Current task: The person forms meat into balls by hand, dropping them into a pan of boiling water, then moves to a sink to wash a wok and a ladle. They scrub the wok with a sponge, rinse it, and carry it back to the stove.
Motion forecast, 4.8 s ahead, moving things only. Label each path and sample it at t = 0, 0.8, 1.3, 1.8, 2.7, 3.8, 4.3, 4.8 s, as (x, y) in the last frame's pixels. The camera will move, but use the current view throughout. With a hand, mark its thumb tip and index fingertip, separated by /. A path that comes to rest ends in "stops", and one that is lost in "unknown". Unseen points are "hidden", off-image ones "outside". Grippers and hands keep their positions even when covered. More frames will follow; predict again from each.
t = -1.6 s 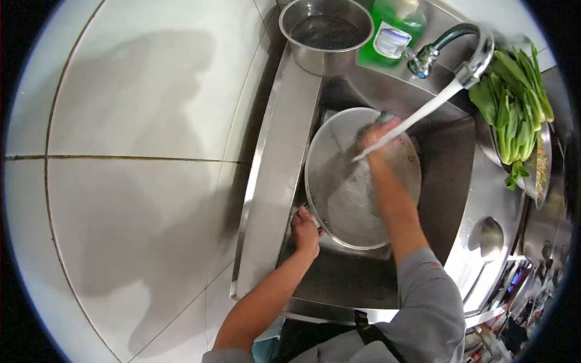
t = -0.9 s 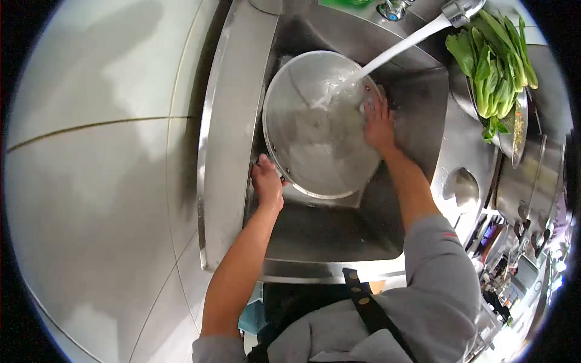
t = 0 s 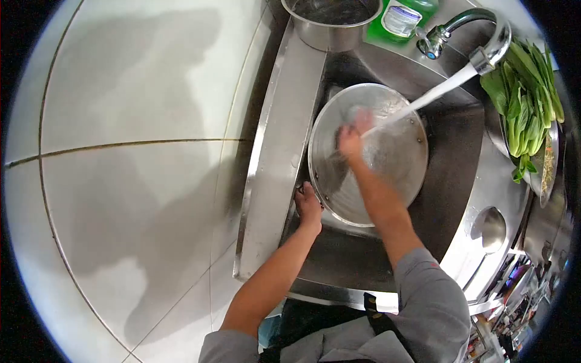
large metal wok: (368, 154) (367, 157) (370, 156) (374, 169) stops
dark green scouring sponge: (358, 116) (384, 175) (381, 143) (371, 96) hidden hidden hidden hidden
left hand: (306, 180)/(311, 185) (305, 178)/(314, 181) (308, 173)/(320, 178) (346, 239)/(339, 220) (286, 225)/(269, 208) (382, 91)/(349, 73) (434, 90)/(417, 92) outside/(400, 9)
right hand: (346, 127)/(361, 110) (379, 177)/(377, 161) (364, 229)/(372, 219) (386, 73)/(373, 70) (365, 236)/(366, 228) (376, 89)/(367, 80) (427, 84)/(403, 78) (411, 49)/(398, 54)

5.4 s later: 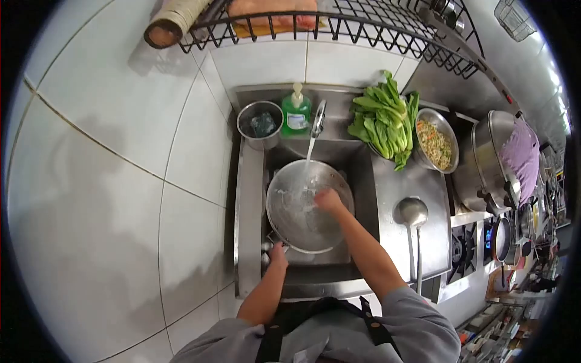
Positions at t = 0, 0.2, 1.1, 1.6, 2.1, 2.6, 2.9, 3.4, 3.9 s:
large metal wok: (310, 206) (311, 205) (318, 185) (302, 198) (328, 228) (343, 225) (305, 228) (333, 242) (345, 232)
left hand: (282, 237)/(276, 240) (278, 225)/(275, 226) (331, 142)/(327, 139) (311, 159)/(304, 160) (336, 200)/(321, 191) (370, 276)/(339, 288) (240, 240)/(238, 232) (293, 240)/(301, 223) (336, 221)/(342, 215)
right hand: (314, 200)/(314, 200) (327, 246)/(326, 245) (360, 174)/(359, 171) (309, 136)/(305, 129) (351, 225)/(344, 227) (361, 225)/(349, 228) (356, 227)/(346, 228) (393, 263)/(393, 257) outside

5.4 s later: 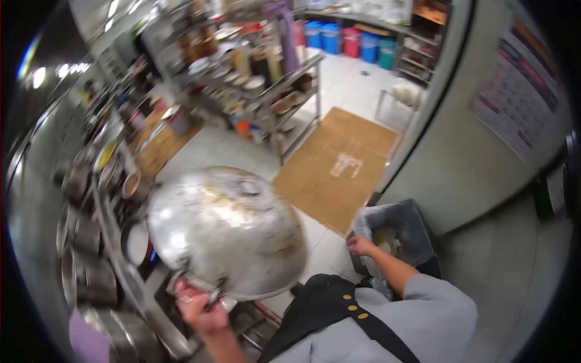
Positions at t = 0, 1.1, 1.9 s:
large metal wok: (227, 232) (188, 125) (178, 151)
left hand: (205, 303)/(183, 273) (197, 130)/(193, 129) (181, 158)/(186, 158)
right hand: (350, 246)/(350, 244) (236, 130)/(232, 141) (186, 135)/(187, 137)

